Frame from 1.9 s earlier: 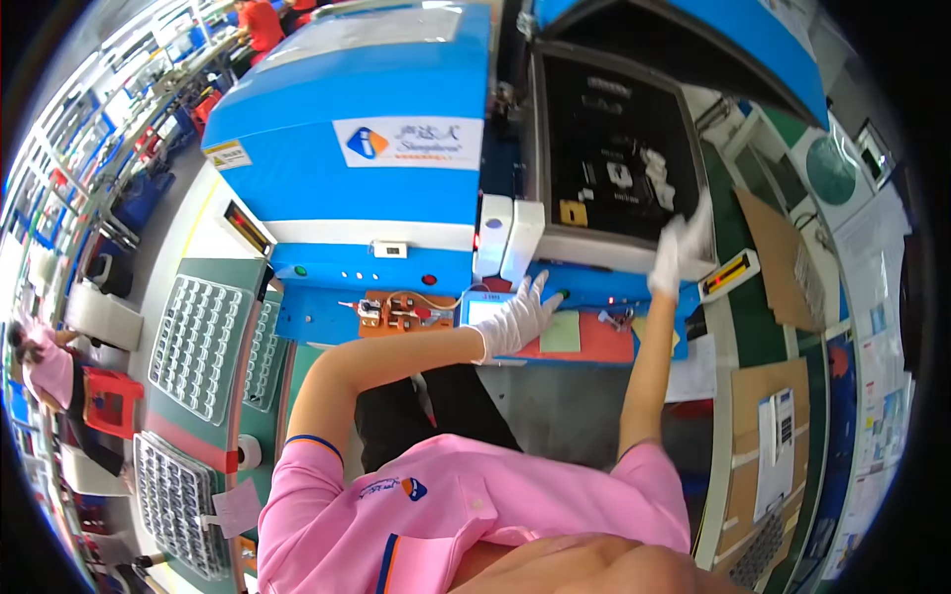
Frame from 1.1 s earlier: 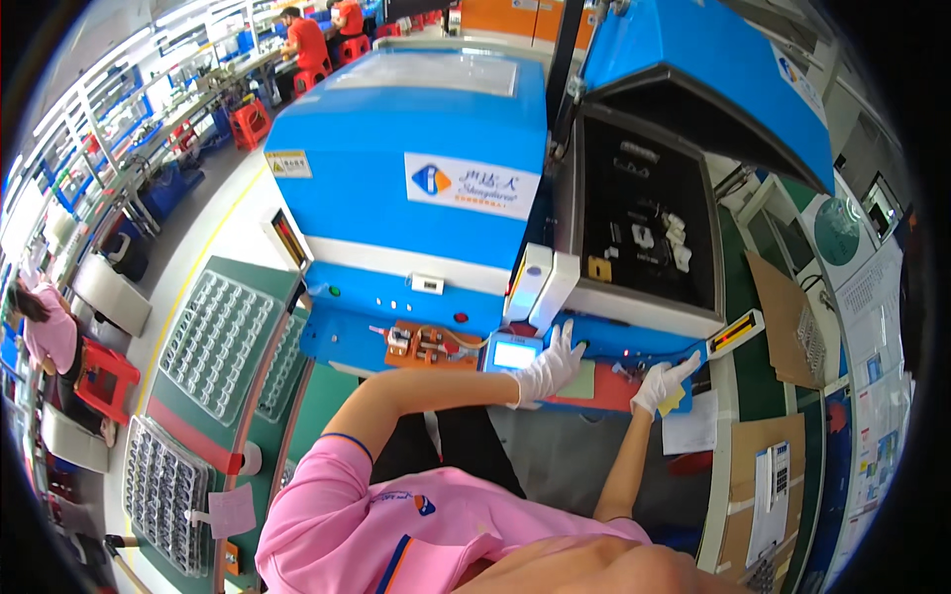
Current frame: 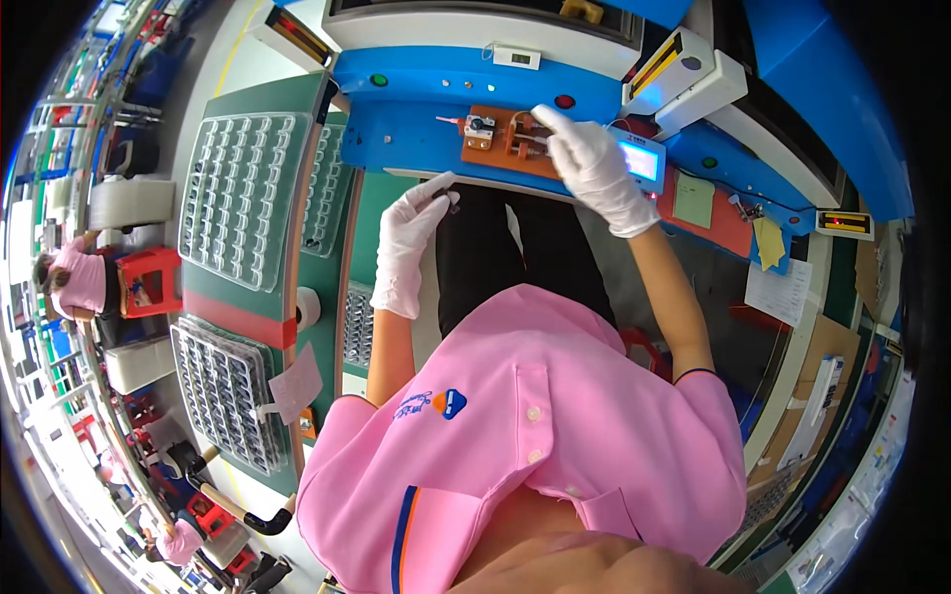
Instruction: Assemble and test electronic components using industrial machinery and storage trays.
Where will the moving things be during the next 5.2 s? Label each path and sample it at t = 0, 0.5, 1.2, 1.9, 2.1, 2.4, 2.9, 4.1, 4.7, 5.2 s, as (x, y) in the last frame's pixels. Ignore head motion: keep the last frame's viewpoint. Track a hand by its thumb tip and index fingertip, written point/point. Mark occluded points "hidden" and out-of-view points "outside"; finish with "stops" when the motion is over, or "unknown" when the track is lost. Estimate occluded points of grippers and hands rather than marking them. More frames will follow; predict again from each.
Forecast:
small black earbud: (453, 198) (439, 147) (481, 124) stops
small black earbud: (480, 126) (530, 130) (603, 141) (544, 1) outside outside hidden outside hidden hidden
small black earbud: hidden hidden hidden outside outside outside (446, 58) (193, 155) (207, 145) hidden
left hand: (448, 198)/(448, 177) (452, 149)/(441, 132) (492, 124)/(487, 110) (465, 48)/(478, 3) outside outside (455, 66)/(458, 50) (198, 152)/(196, 148) (212, 149)/(213, 138) (183, 311)/(182, 299)
right hand: (551, 137)/(538, 107) (485, 127)/(461, 110) (604, 148)/(601, 126) (543, 8)/outside outside outside outside (554, 135)/(548, 118) (562, 130)/(566, 128) (563, 145)/(558, 126)

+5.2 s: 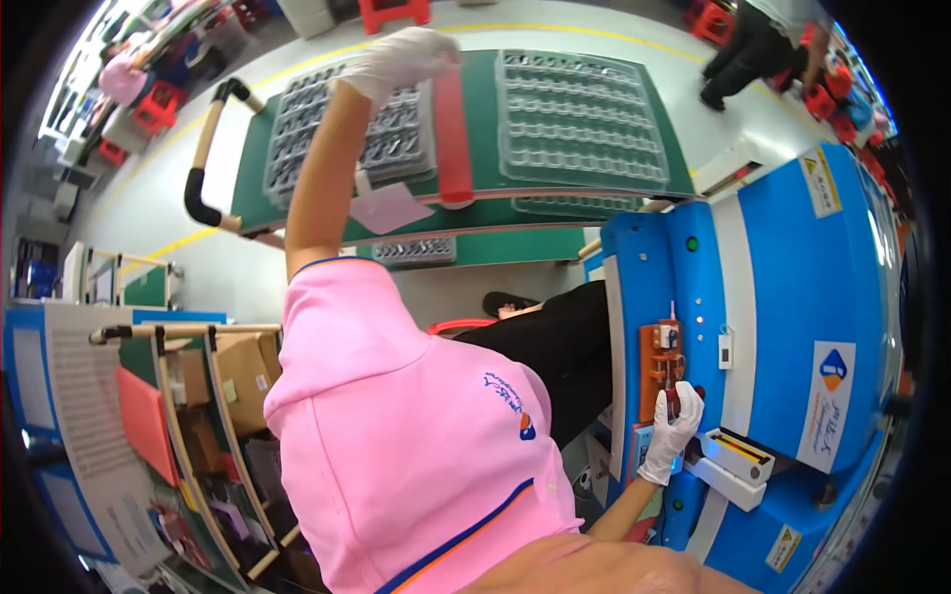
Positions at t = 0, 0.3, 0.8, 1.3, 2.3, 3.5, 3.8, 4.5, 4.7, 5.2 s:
small black earbud: (669, 334) (669, 334) (669, 334) (669, 344) (668, 364) (640, 415) (641, 414) (769, 541) hidden hidden
small black earbud: hidden hidden hidden (657, 290) hidden (669, 333) stops
left hand: (449, 66)/(455, 61) (358, 93)/(354, 86) (355, 78)/(368, 60) (658, 304)/(665, 288) (665, 336)/(678, 334) (613, 508)/(611, 491) (631, 481)/(628, 475) (737, 544)/(752, 546) (751, 497)/(770, 490) (766, 500)/(771, 506)
right hand: (662, 393)/(675, 386) (660, 384)/(666, 373) (671, 363)/(679, 352) (664, 330)/(671, 321) (662, 375)/(676, 363) (634, 416)/(655, 405) (635, 416)/(657, 405) (768, 547)/(775, 550) (763, 517)/(771, 515) (770, 508)/(773, 508)

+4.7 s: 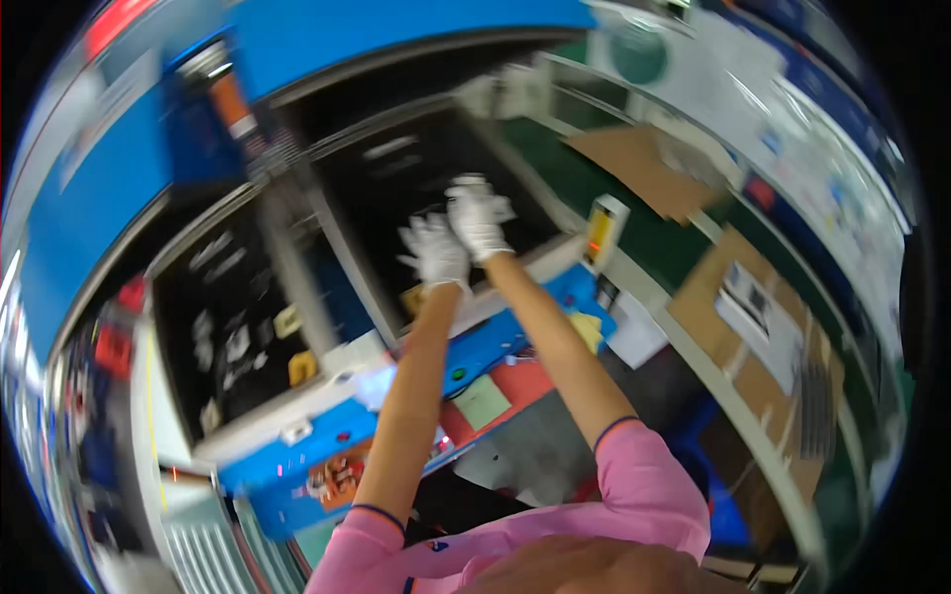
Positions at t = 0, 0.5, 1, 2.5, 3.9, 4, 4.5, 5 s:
left hand: (445, 236)/(429, 213) (440, 211)/(445, 195) (474, 270)/(466, 248) (391, 502)/(391, 490) (165, 529)/(163, 530) (164, 548)/(162, 548) outside outside
right hand: (458, 201)/(452, 190) (449, 191)/(449, 187) (432, 219)/(436, 215) (505, 363)/(520, 325) (392, 436)/(368, 408) (392, 439)/(366, 409) (360, 455)/(336, 446) (324, 476)/(306, 471)

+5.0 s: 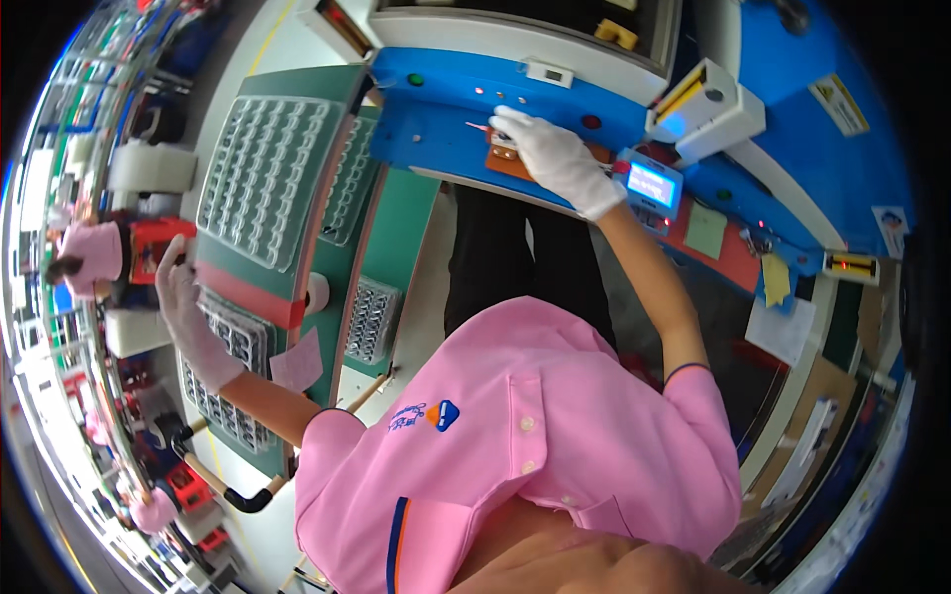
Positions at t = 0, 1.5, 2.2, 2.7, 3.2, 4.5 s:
small black earbud: hidden (551, 148) outside outside hidden outside
small black earbud: (181, 260) hidden (504, 138) stops
left hand: (184, 266)/(180, 243) (517, 135)/(527, 117) outside outside outside (444, 88)/(449, 77)
right hand: (514, 139)/(499, 120) (545, 152)/(541, 133) outside outside outside (577, 148)/(581, 113)

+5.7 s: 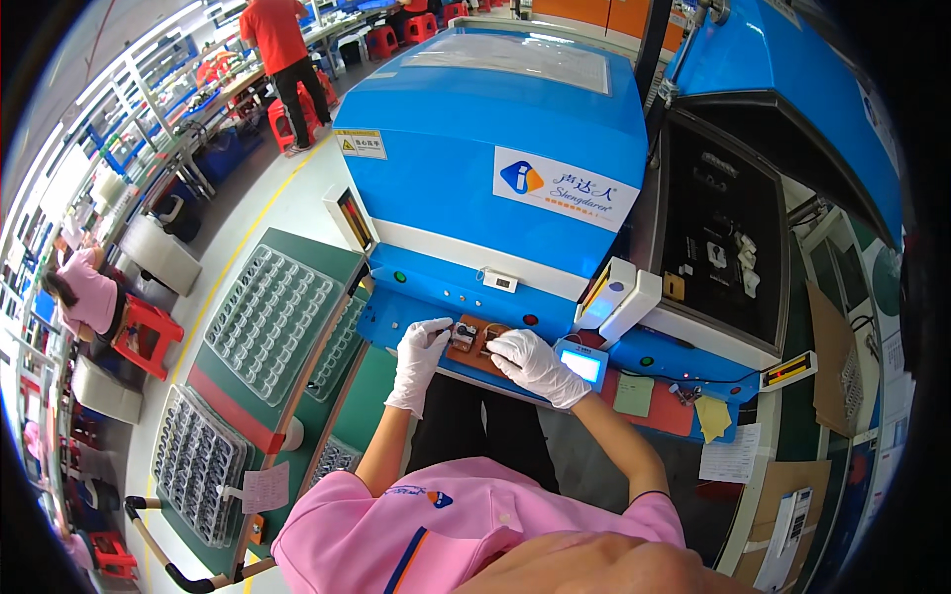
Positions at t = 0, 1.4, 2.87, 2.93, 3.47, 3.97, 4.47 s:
small black earbud: (716, 254) (716, 254) hidden hidden hidden (723, 313) hidden
small black earbud: (464, 334) (529, 320) hidden hidden (730, 236) (708, 248) (713, 251)
left hand: (447, 334)/(446, 321) (472, 329)/(471, 318) (740, 261)/(730, 240) (742, 260)/(732, 239) (715, 245)/(716, 238) (729, 331)/(732, 308) (626, 386)/(634, 368)
right hand: (495, 361)/(492, 345) (538, 335)/(535, 323) (738, 240)/(740, 233) (740, 245)/(740, 239) (722, 240)/(722, 230) (708, 246)/(706, 236) (759, 295)/(780, 272)

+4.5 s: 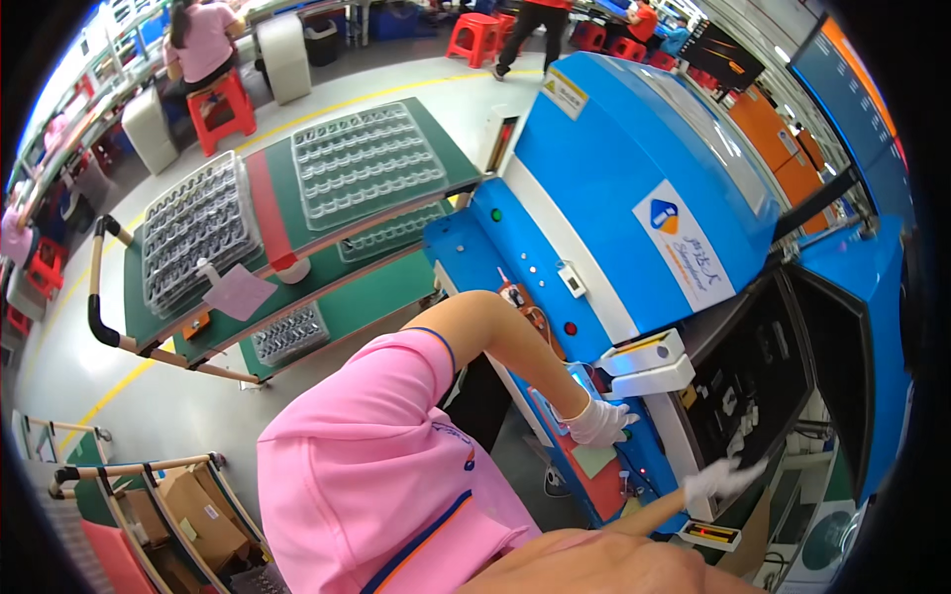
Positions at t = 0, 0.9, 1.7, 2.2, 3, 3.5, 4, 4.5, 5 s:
small black earbud: hidden hidden (451, 312) (487, 317) (506, 288) (523, 278) hidden hidden hidden
small black earbud: (516, 298) (516, 298) (516, 298) (516, 298) (517, 295) (532, 292) (588, 358) (581, 361) hidden
left hand: (592, 447)/(607, 440) (596, 436)/(616, 435) (449, 322)/(456, 315) (491, 326)/(496, 320) (514, 297)/(519, 291) (531, 287)/(535, 279) (532, 311)/(538, 303) (528, 310)/(533, 303) (547, 282)/(566, 259)
right hand: (738, 465)/(765, 461) (663, 512)/(687, 526) (523, 337)/(526, 317) (535, 335)/(536, 330) (531, 307)/(529, 286) (539, 301)/(542, 286) (587, 364)/(595, 350) (579, 366)/(591, 352) (595, 274)/(602, 262)

